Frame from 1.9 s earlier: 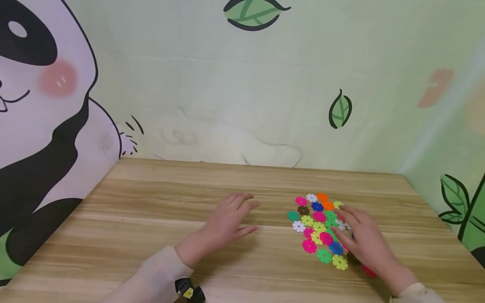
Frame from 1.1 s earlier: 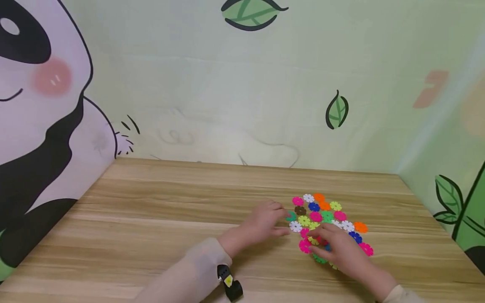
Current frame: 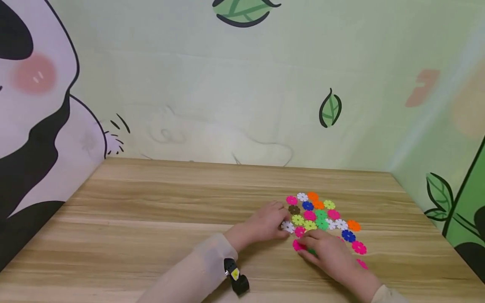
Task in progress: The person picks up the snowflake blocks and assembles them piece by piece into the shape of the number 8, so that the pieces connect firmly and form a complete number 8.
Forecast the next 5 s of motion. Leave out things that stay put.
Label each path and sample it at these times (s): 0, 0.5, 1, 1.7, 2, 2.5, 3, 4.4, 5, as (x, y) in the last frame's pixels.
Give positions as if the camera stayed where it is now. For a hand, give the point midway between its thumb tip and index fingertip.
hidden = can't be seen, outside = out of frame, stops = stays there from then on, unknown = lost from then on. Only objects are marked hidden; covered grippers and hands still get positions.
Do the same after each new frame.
white snowflake block: (289, 227) (278, 231) (271, 239) (273, 245) (273, 246) (273, 248) (265, 240) hidden (259, 250)
pink snowflake block: (299, 246) (299, 239) (288, 240) (284, 247) (284, 247) (281, 249) (276, 241) (265, 237) (265, 237)
left hand: (282, 222) (273, 224) (266, 233) (268, 239) (270, 241) (270, 243) (269, 235) (258, 234) (259, 235)
right hand: (290, 239) (294, 233) (284, 233) (277, 243) (277, 244) (274, 246) (268, 238) (292, 224) (286, 225)

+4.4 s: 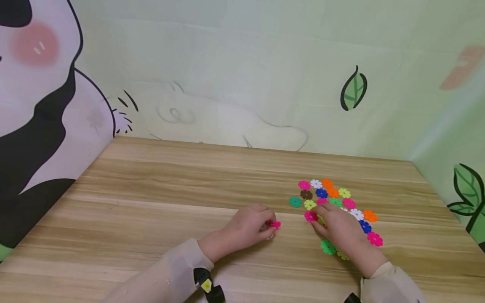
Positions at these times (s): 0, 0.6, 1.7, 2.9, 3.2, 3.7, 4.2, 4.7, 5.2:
pink snowflake block: (310, 216) (306, 216) (300, 217) (291, 230) (288, 232) stops
left hand: (268, 222) (269, 223) (269, 222) (272, 222) (274, 224) (276, 226) (275, 229) (274, 226) (273, 225)
right hand: (304, 213) (298, 214) (293, 210) (284, 221) (282, 222) (277, 221) (280, 221) stops

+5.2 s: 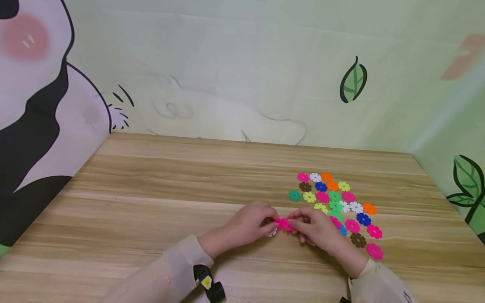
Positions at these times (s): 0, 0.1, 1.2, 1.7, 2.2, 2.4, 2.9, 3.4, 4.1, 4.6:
white snowflake block: (271, 233) (270, 234) (253, 208) hidden hidden hidden (263, 235) stops
pink snowflake block: (278, 221) (278, 222) (260, 199) (274, 219) (275, 224) (276, 224) (274, 224) (275, 224) (275, 225) (273, 228)
pink snowflake block: (286, 225) (286, 226) (308, 211) (287, 219) (284, 226) stops
left hand: (273, 219) (273, 220) (259, 199) (270, 217) (271, 222) stops
right hand: (281, 216) (280, 217) (297, 202) (281, 211) (278, 218) stops

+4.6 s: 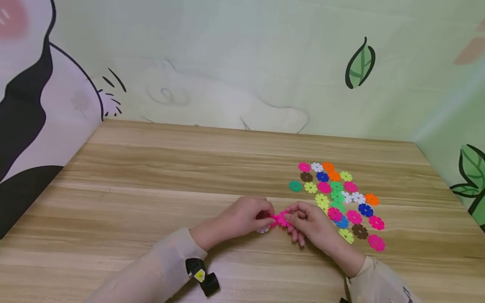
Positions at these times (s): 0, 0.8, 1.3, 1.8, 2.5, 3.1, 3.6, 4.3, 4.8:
white snowflake block: (263, 230) hidden hidden hidden (250, 234) (253, 230) (255, 235) (256, 230) (257, 229)
pink snowflake block: (274, 221) (270, 219) (267, 219) (263, 217) (261, 218) (262, 219) (263, 220) hidden hidden
pink snowflake block: (283, 219) (281, 221) (275, 218) (272, 218) (268, 218) (268, 213) (270, 217) (271, 214) (272, 213)
yellow snowflake block: (323, 206) (323, 206) (322, 206) (321, 206) (322, 205) (289, 213) (281, 216) (283, 216) (284, 214)
right hand: (277, 211) (274, 213) (283, 202) (313, 203) (313, 202) (285, 213) (278, 217) (280, 216) (280, 212)

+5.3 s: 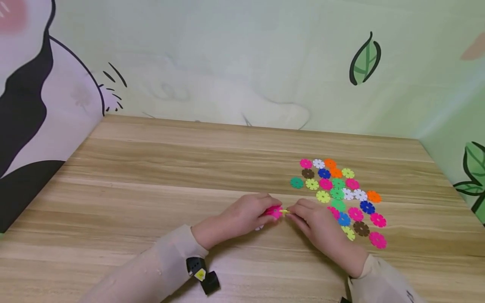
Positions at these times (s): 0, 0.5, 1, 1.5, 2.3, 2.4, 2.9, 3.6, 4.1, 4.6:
white snowflake block: (259, 227) (257, 231) (254, 234) (248, 230) (248, 229) (248, 229) (248, 228) (251, 232) stops
pink snowflake block: (274, 212) (275, 214) (268, 211) (263, 208) (262, 205) (262, 205) (262, 205) (265, 208) stops
yellow snowflake block: (284, 211) (285, 210) (280, 212) (274, 209) (272, 206) (272, 206) (273, 206) (276, 209) stops
pink snowflake block: (334, 212) (334, 212) (334, 212) (334, 212) (331, 212) (330, 211) (323, 208) (289, 212) stops
right hand: (280, 210) (281, 207) (287, 201) (317, 193) (319, 209) (319, 209) (313, 200) (282, 202) (279, 201) (277, 200)

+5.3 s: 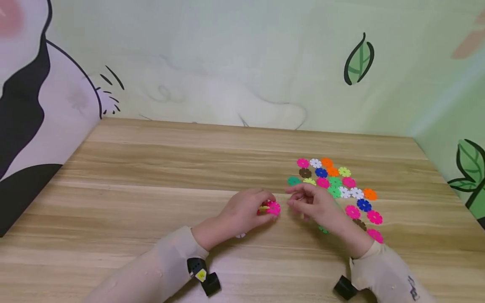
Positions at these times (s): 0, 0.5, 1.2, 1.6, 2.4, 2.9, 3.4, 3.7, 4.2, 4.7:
white snowflake block: (241, 234) (240, 234) (240, 234) (241, 233) (243, 233) (242, 233) (241, 232) (250, 250) stops
pink snowflake block: (274, 209) (273, 208) (273, 208) (273, 206) (274, 205) (272, 206) (270, 200) (264, 205) (260, 203) (259, 204)
green snowflake block: (333, 207) (333, 208) (333, 206) (310, 200) (282, 209) (280, 210) (279, 205) (275, 208) (269, 204) (269, 205)
right hand: (281, 193) (319, 196) (324, 200) (305, 200) (279, 208) (276, 208) (276, 204) (274, 205) (307, 191) (314, 195)

